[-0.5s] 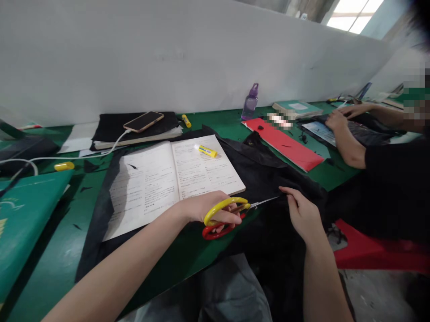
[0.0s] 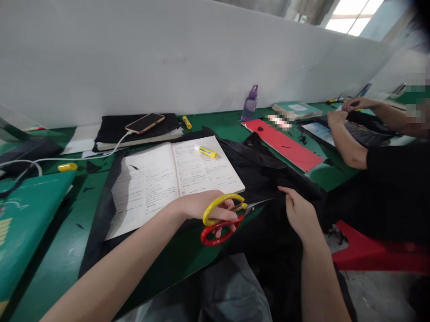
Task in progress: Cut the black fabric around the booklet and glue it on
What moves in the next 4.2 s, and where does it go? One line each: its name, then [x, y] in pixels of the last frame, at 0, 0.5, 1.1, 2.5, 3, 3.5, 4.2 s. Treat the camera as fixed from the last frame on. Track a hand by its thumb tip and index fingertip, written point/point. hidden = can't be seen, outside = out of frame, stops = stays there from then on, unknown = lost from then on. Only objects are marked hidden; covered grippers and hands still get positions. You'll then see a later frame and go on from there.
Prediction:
scissors with yellow and red handles: [236, 213] [228, 214] [222, 199] [236, 198] hidden hidden [219, 158]
large black fabric sheet: [259, 192] [258, 191] [253, 188] [253, 188] [253, 188] [253, 188] [240, 193]
left hand: [240, 221]/[229, 226] [226, 215]/[228, 222] [229, 202]/[225, 207] [236, 210]/[237, 215] [215, 210]/[219, 199] [119, 184]/[116, 174] [146, 185]/[139, 171]
right hand: [289, 196]/[279, 188] [291, 196]/[283, 186] [223, 229]/[216, 222] [226, 219]/[231, 195] unknown

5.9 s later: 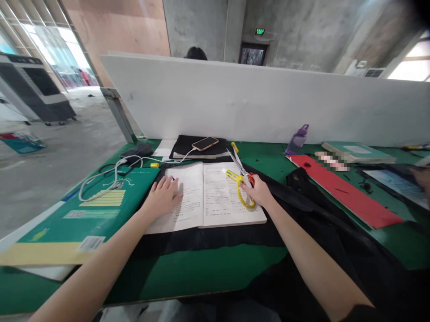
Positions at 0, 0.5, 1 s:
scissors with yellow and red handles: [243, 179] [256, 172] [263, 176]
left hand: [181, 193]/[178, 180] [246, 221]/[250, 211] [249, 224]/[253, 211]
right hand: [241, 184]/[248, 181] [251, 178]/[257, 177] [258, 180]/[269, 181]

